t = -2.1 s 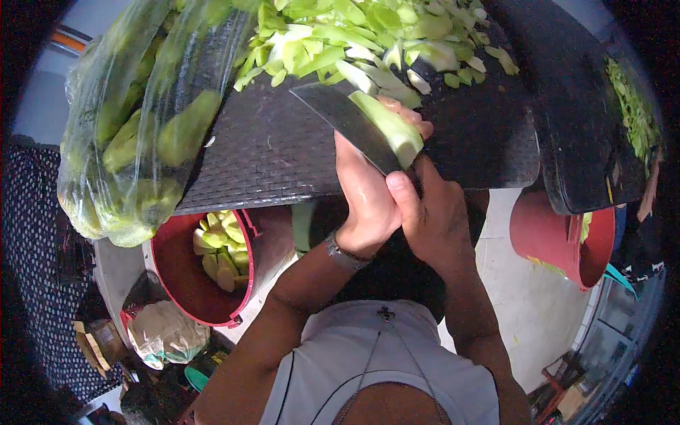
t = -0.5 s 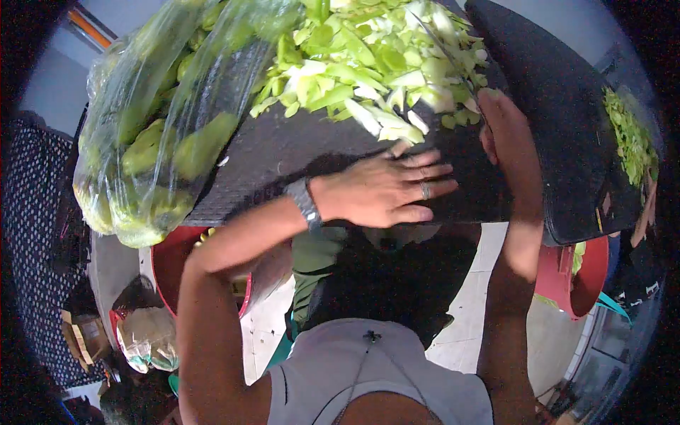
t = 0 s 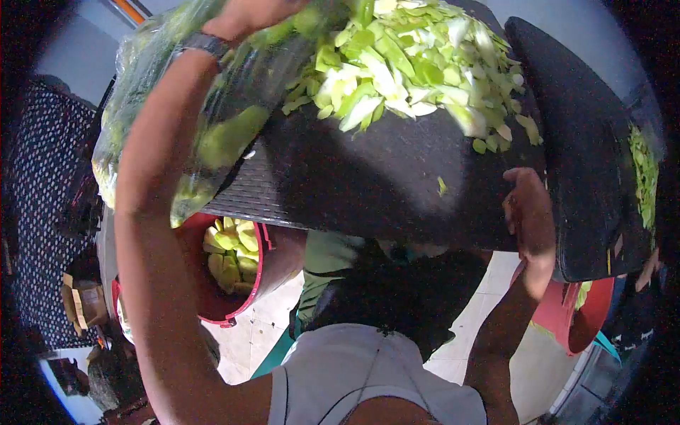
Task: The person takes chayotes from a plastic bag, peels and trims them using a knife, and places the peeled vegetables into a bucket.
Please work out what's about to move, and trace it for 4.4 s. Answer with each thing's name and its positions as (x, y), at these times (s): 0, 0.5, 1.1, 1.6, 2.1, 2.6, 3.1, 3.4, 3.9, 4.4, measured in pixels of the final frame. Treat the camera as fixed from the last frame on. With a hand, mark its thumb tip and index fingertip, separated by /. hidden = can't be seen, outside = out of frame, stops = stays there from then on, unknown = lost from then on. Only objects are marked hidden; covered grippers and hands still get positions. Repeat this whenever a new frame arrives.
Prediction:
large kitchen knife: (484, 128) (470, 156) (480, 153) (490, 122) (439, 155) (442, 104) (448, 81) (445, 84) (381, 156) (435, 111)
whole green chayote: hidden hidden hidden (362, 28) (443, 157) (385, 140) (364, 134) (368, 116) (397, 139) (402, 147)
left hand: outside (236, 52)/(236, 50) (225, 50)/(218, 49) (372, 12)/(378, 11) (439, 204)/(444, 149) (395, 191)/(388, 121) (361, 92)/(386, 94) (384, 138)/(380, 104) (421, 174)/(387, 111) (406, 189)/(394, 130)
right hand: (518, 173)/(508, 180) (494, 179)/(493, 183) (488, 202)/(501, 182) (489, 186)/(494, 173) (454, 210)/(488, 178) (467, 132)/(476, 146) (468, 105)/(477, 143) (461, 108)/(466, 138) (401, 188)/(447, 175) (452, 143)/(468, 145)

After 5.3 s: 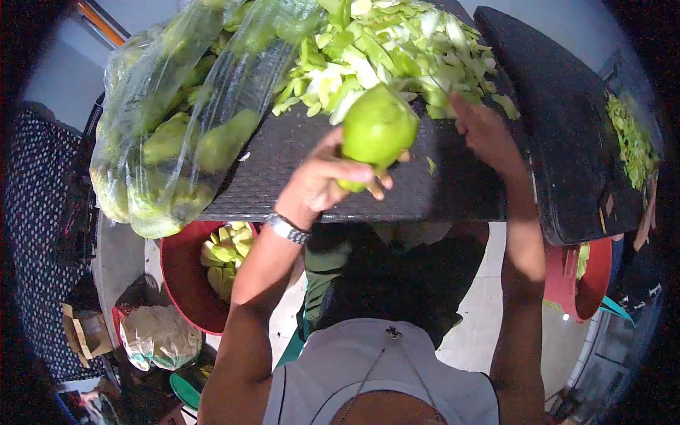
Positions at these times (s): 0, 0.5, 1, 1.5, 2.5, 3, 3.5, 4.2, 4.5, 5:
large kitchen knife: (438, 87) (444, 99) (376, 141) (371, 131) (388, 101) (383, 113) (440, 83) (439, 87) (371, 188) (367, 194)
whole green chayote: (377, 130) (386, 135) (382, 132) (374, 139) (361, 154) (351, 148) (317, 148) (369, 159) (381, 154) (384, 160)
left hand: (371, 176)/(391, 129) (409, 175)/(388, 116) (404, 169)/(379, 126) (385, 186)/(377, 124) (382, 208)/(387, 150) (367, 199)/(370, 147) (281, 114)/(351, 107) (346, 121)/(391, 128) (358, 121)/(397, 134) (363, 132)/(404, 140)
right hand: (451, 100)/(465, 129) (459, 96)/(446, 144) (390, 173)/(430, 153) (404, 145)/(425, 141) (411, 132)/(434, 132) (417, 141)/(438, 139) (459, 108)/(465, 145) (456, 126)/(453, 158) (396, 216)/(435, 187) (392, 223)/(430, 186)

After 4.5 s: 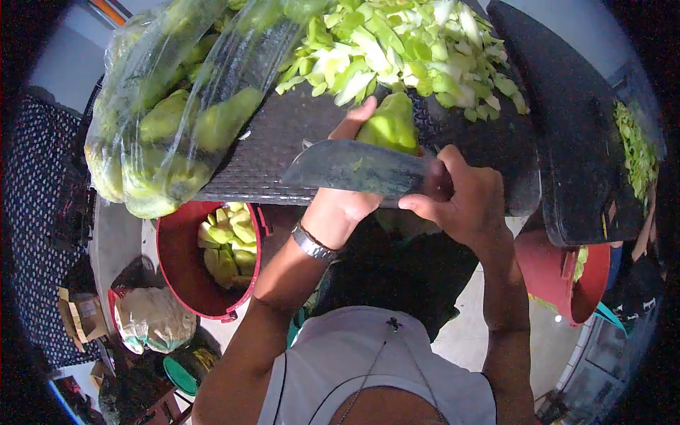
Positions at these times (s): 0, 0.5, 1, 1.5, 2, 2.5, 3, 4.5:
large kitchen knife: (377, 171) (372, 178) (424, 91) (383, 135) (365, 169) (370, 162) (412, 97) (421, 99)
left hand: (367, 101)/(407, 117) (372, 112)/(413, 124) (365, 112)/(399, 119) (354, 121)/(386, 121) (360, 115)/(398, 120) (359, 115)/(393, 116) (357, 112)/(390, 115) (349, 108)/(379, 109)
right hand: (402, 203)/(443, 175) (397, 210)/(438, 173) (438, 131)/(466, 134) (412, 168)/(446, 159) (399, 197)/(429, 171) (403, 191)/(433, 171) (430, 139)/(455, 141) (438, 150)/(444, 130)

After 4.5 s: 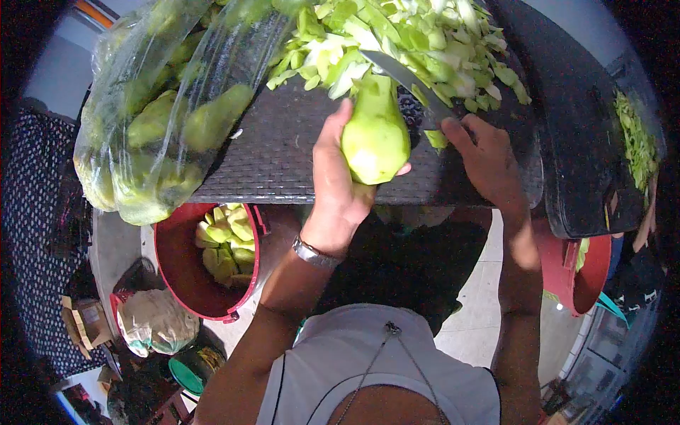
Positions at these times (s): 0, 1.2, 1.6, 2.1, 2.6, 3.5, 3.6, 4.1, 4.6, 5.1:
large kitchen knife: (420, 90) (415, 93) (369, 154) (422, 83) (370, 144) (368, 136) (399, 90) (368, 126) (393, 115) (408, 103)
whole green chayote: (375, 134) (376, 138) (389, 130) (379, 134) (383, 124) (387, 128) (382, 141) (387, 118) (384, 124) (382, 134)
left hand: (343, 102)/(375, 102) (352, 110)/(378, 112) (352, 117)/(379, 118) (350, 106)/(381, 101) (349, 104)/(377, 99) (340, 115)/(367, 103) (345, 110)/(381, 105) (343, 102)/(370, 96) (348, 95)/(385, 96) (356, 100)/(388, 101)
right hand: (438, 144)/(445, 123) (435, 151)/(463, 135) (409, 171)/(435, 152) (437, 127)/(458, 137) (404, 178)/(440, 156) (406, 166)/(433, 152) (431, 115)/(455, 114) (409, 165)/(437, 150) (421, 158)/(448, 159) (426, 147)/(460, 146)

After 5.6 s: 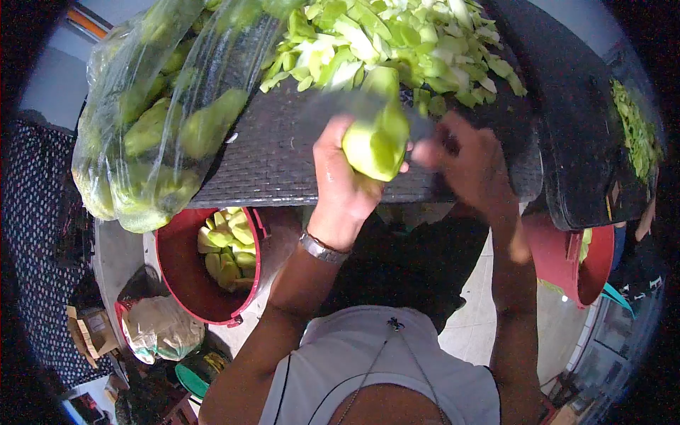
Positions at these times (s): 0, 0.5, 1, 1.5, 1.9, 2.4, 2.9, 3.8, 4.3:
large kitchen knife: (380, 115) (360, 142) (379, 107) (415, 95) (374, 142) (412, 100) (417, 89) (368, 132) (400, 97)
whole green chayote: (377, 130) (376, 122) (379, 128) (388, 145) (384, 122) (377, 135) (381, 136) (382, 118) (385, 133)
left hand: (338, 103)/(374, 95) (346, 104)/(370, 99) (359, 116)/(384, 106) (375, 158)/(405, 121) (364, 103)/(395, 105) (351, 103)/(375, 100) (346, 107)/(387, 104) (330, 105)/(363, 97) (350, 106)/(384, 103)
right hand: (418, 146)/(443, 137) (399, 169)/(429, 156) (413, 145)/(435, 148) (439, 121)/(463, 113) (408, 186)/(440, 162) (431, 147)/(458, 140) (434, 123)/(460, 124) (405, 167)/(437, 152) (424, 146)/(450, 134)

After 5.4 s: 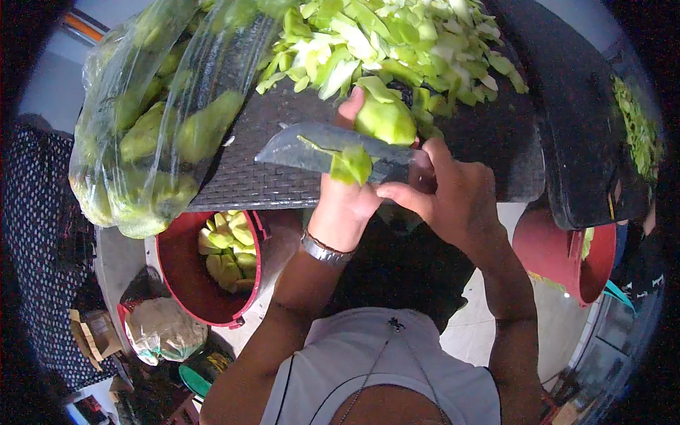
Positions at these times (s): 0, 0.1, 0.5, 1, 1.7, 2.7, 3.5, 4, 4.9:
large kitchen knife: (353, 154) (352, 160) (405, 89) (363, 148) (430, 63) (358, 155) (437, 61) (355, 182) (441, 53)
whole green chayote: (382, 119) (382, 120) (369, 123) (382, 118) (373, 124) (379, 119) (369, 129) (377, 125) (371, 130)
left hand: (355, 94)/(388, 97) (354, 95)/(389, 98) (338, 87)/(369, 85) (356, 91)/(390, 89) (338, 93)/(378, 92) (347, 103)/(378, 98) (327, 100)/(370, 92) (350, 101)/(385, 101) (336, 101)/(373, 93)
right hand: (388, 193)/(423, 153) (383, 200)/(425, 157) (441, 126)/(471, 121) (400, 181)/(436, 151) (446, 110)/(463, 112) (393, 187)/(432, 157) (451, 110)/(466, 106) (392, 210)/(430, 174) (454, 106)/(469, 105)

